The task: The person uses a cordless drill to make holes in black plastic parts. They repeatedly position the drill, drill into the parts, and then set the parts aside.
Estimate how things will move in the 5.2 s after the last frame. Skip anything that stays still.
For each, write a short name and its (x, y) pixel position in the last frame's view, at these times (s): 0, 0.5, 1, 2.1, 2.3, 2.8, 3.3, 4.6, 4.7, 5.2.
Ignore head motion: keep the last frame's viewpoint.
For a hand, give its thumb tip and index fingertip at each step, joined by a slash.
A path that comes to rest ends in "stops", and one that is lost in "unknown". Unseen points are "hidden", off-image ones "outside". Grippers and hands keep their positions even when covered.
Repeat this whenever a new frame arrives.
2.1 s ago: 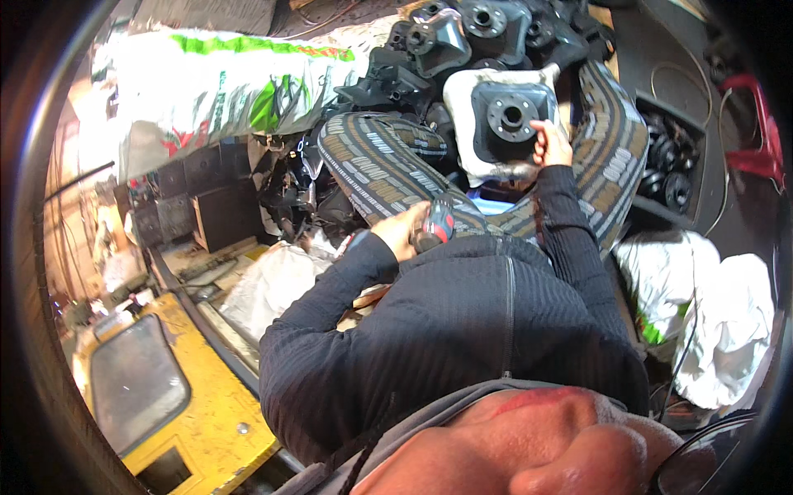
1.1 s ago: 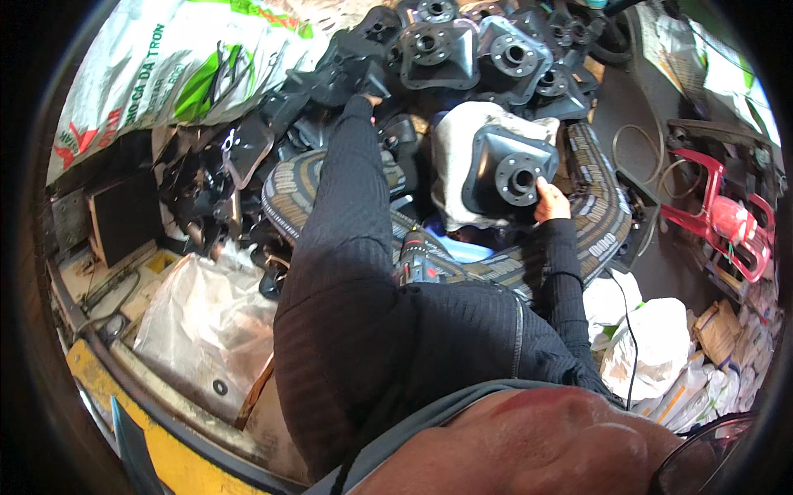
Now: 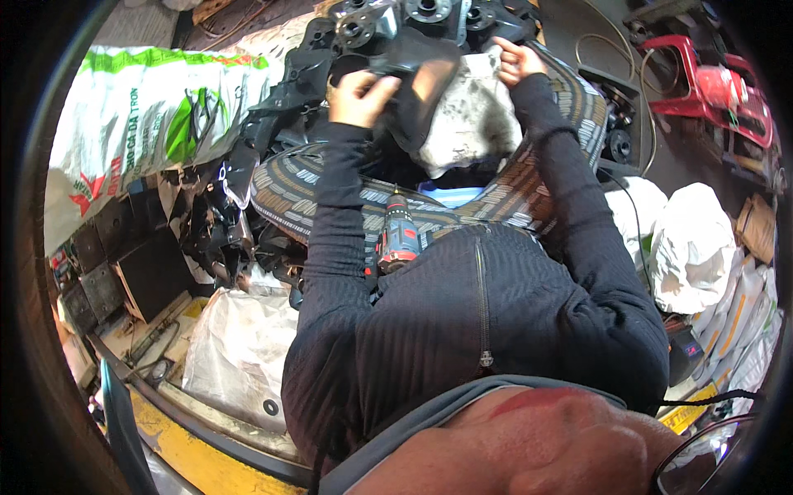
blue and red cordless drill: (396, 235) (396, 235) (396, 235) (371, 181) (382, 163) (435, 165) (451, 187) (414, 95) (415, 94) (431, 82)
black plastic horn: (409, 84) (456, 109) (450, 109) (450, 109) (460, 106) (468, 101) (468, 101) (464, 110) stops
round black flange with holes: hidden (617, 142) (615, 146) (463, 103) (472, 106) (473, 104) (473, 104) (462, 101) stops
handful of small screws: hidden hidden hidden hidden (510, 121) (497, 135) (488, 144) hidden hidden hidden
left hand: (392, 90)/(381, 85) (449, 109)/(447, 99) (386, 181)/(384, 169) (387, 216)/(371, 193) (403, 201)/(396, 178) (452, 202)/(442, 165) (455, 205)/(444, 150) (421, 130)/(412, 93) (418, 130)/(417, 92) (430, 111)/(433, 76)
right hand: (500, 46)/(487, 40) (627, 136)/(627, 137) (625, 142)/(626, 144) (475, 111)/(472, 103) (498, 105)/(482, 92) (498, 110)/(492, 103) (487, 114)/(479, 107) (481, 102)/(474, 104) stops

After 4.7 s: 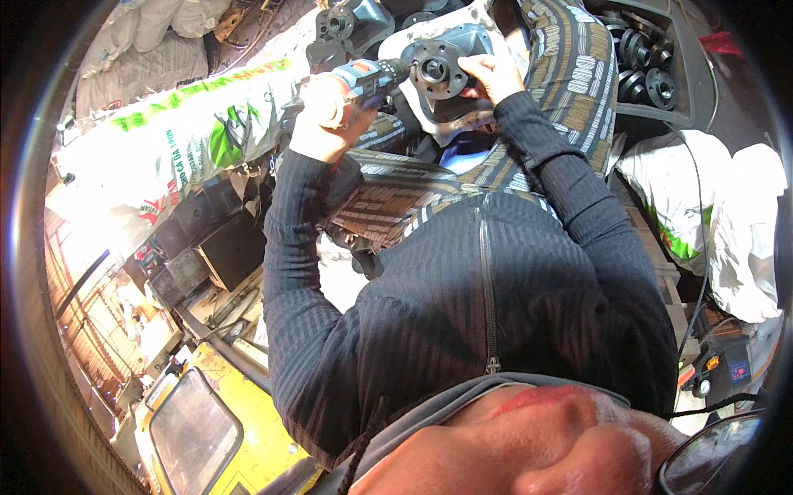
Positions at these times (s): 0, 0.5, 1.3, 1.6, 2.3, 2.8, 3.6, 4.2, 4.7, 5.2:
blue and red cordless drill: (353, 87) (367, 69) (372, 56) (379, 61) (377, 113) (401, 134) (415, 139) (421, 89) (427, 81) (411, 61)
black plastic horn: (442, 78) (448, 75) (450, 73) (449, 71) (445, 63) (445, 63) (445, 63) (456, 61) stops
handful of small screws: hidden hidden hidden hidden (499, 83) (492, 101) hidden hidden hidden hidden
left hand: (371, 116)/(361, 82) (379, 95)/(374, 60) (382, 86)/(381, 53) (387, 88)/(379, 65) (402, 145)/(388, 108) (426, 166)/(417, 129) (424, 168)/(411, 109) (421, 124)/(414, 102) (417, 107)/(411, 89) (409, 101)/(407, 78)
right hand: (461, 62)/(461, 65) (459, 60)/(459, 64) (465, 67)/(470, 74) (464, 72)/(471, 79) (495, 60)/(485, 54) (488, 72)/(476, 65) (485, 80)/(470, 81) (460, 91)/(464, 93) (455, 97)/(461, 101) (458, 93)/(465, 87)

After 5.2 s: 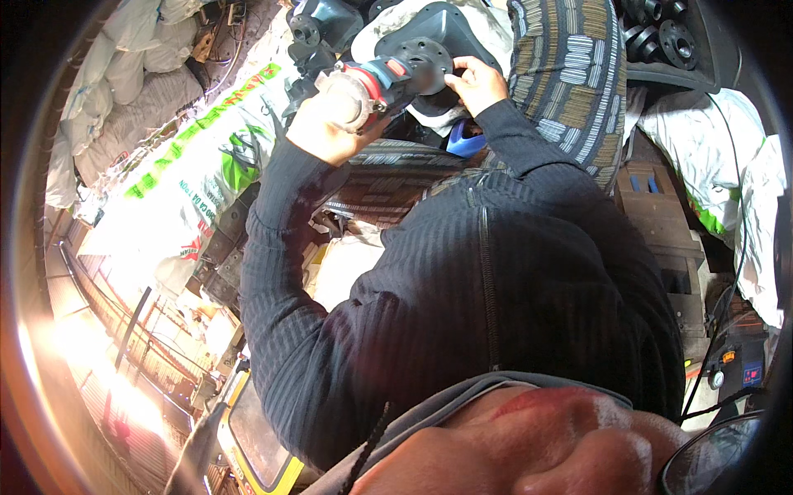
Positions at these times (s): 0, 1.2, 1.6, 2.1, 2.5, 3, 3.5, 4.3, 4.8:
blue and red cordless drill: (369, 89) (401, 133) (370, 133) (363, 113) (371, 91) (379, 78) (364, 81) (377, 182) (375, 179)
black plastic horn: (434, 52) (431, 57) (430, 53) (429, 51) (434, 50) (442, 51) (438, 53) (423, 66) (423, 66)
left hand: (383, 127)/(375, 101) (405, 158)/(396, 114) (393, 163)/(369, 122) (384, 139)/(361, 99) (368, 121)/(364, 92) (376, 102)/(367, 82) (390, 112)/(373, 86) (406, 204)/(395, 179) (402, 207)/(386, 172)
right hand: (445, 81)/(451, 71) (454, 58)/(458, 69) (461, 56)/(469, 66) (466, 58)/(474, 68) (465, 61)/(473, 70) (455, 65)/(463, 73) (460, 56)/(463, 57) (467, 84)/(458, 86) (456, 90)/(439, 97)

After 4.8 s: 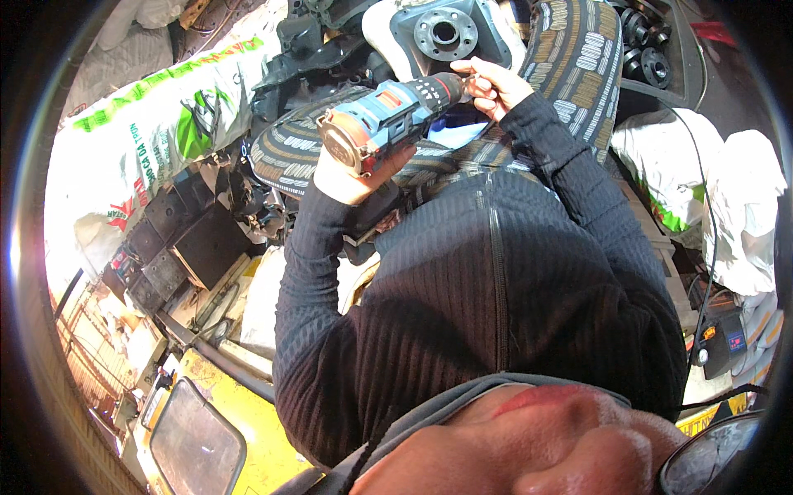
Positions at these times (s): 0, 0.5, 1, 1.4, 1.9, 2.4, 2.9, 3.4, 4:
blue and red cordless drill: (384, 120) (384, 132) (366, 97) (379, 83) (393, 80) (383, 77) (415, 117) (438, 133) (403, 75)
left hand: (410, 156)/(397, 116) (400, 158)/(396, 126) (387, 125)/(360, 94) (390, 110)/(376, 85) (392, 107)/(385, 68) (408, 106)/(392, 80) (434, 150)/(428, 111) (450, 168)/(436, 94) (411, 106)/(397, 74)
right hand: (476, 61)/(452, 68) (458, 68)/(438, 68) (472, 61)/(464, 71) (462, 57)/(460, 67) (459, 63)/(462, 78) (465, 59)/(463, 65) (487, 63)/(470, 57) (477, 64)/(466, 65) (457, 61)/(456, 63)

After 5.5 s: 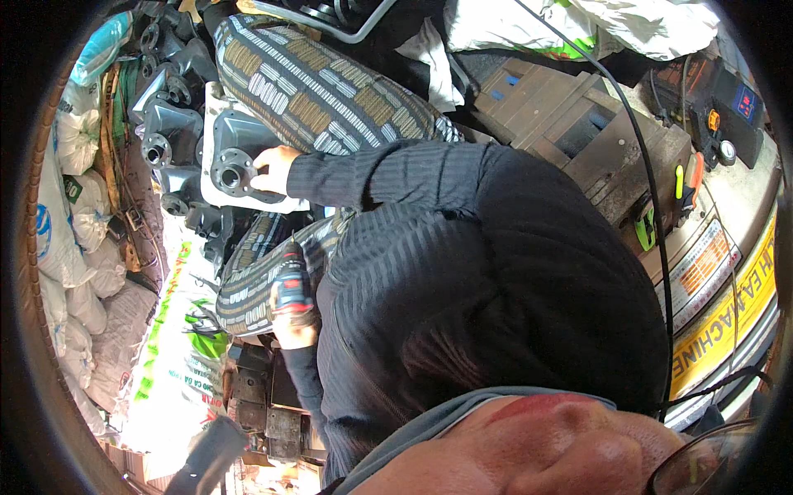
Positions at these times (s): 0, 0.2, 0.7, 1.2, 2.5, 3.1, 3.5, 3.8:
blue and red cordless drill: (291, 285) (307, 280) (327, 259) stops
black plastic horn: (242, 158) (243, 164) (235, 162) (182, 160) (192, 110) (170, 142) stops
round black flange with holes: (232, 174) (232, 177) (238, 168) (183, 171) (161, 118) (151, 164) stops
black plastic horn: hidden hidden hidden hidden (210, 214) (243, 261) (238, 277) (197, 288)
black plastic horn with flange: (171, 136) (171, 136) (171, 136) (171, 136) (171, 136) (168, 212) (159, 195) hidden
left hand: (301, 300)/(279, 283) (329, 307)/(291, 281) (260, 177)/(216, 177) (175, 200)/(164, 186) (195, 227)/(200, 232) (236, 270)/(242, 269) (228, 289)/(238, 281) (197, 310)/(202, 309)
right hand: (252, 182)/(254, 172) (248, 153)/(245, 151) (265, 134)/(264, 128) (213, 141)/(223, 140) (154, 122)/(165, 119) (159, 215)/(168, 204) (185, 201)/(190, 192) (160, 111)/(158, 116)

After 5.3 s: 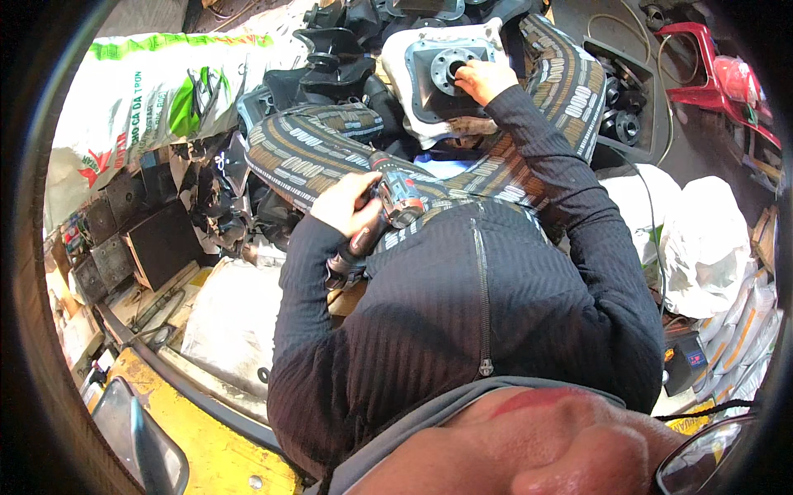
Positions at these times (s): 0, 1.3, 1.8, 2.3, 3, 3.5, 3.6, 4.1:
blue and red cordless drill: (396, 194) (399, 139) (402, 145) (396, 142) (371, 131) (363, 85) (358, 83) (365, 60)
handful of small screws: hidden (481, 104) (475, 96) (467, 96) hidden hidden hidden hidden
left hand: (379, 210)/(378, 174) (429, 162)/(428, 133) (435, 163)/(431, 130) (432, 164)/(422, 119) (409, 145)/(402, 116) (402, 98)/(384, 70) (393, 97)/(381, 72) (412, 77)/(402, 47)
right hand: (459, 83)/(463, 77) (486, 78)/(470, 62) (480, 71)/(468, 63) (472, 78)/(460, 78) (483, 84)/(474, 86) (462, 72)/(462, 78) (465, 69)/(464, 73) (460, 65)/(460, 69)

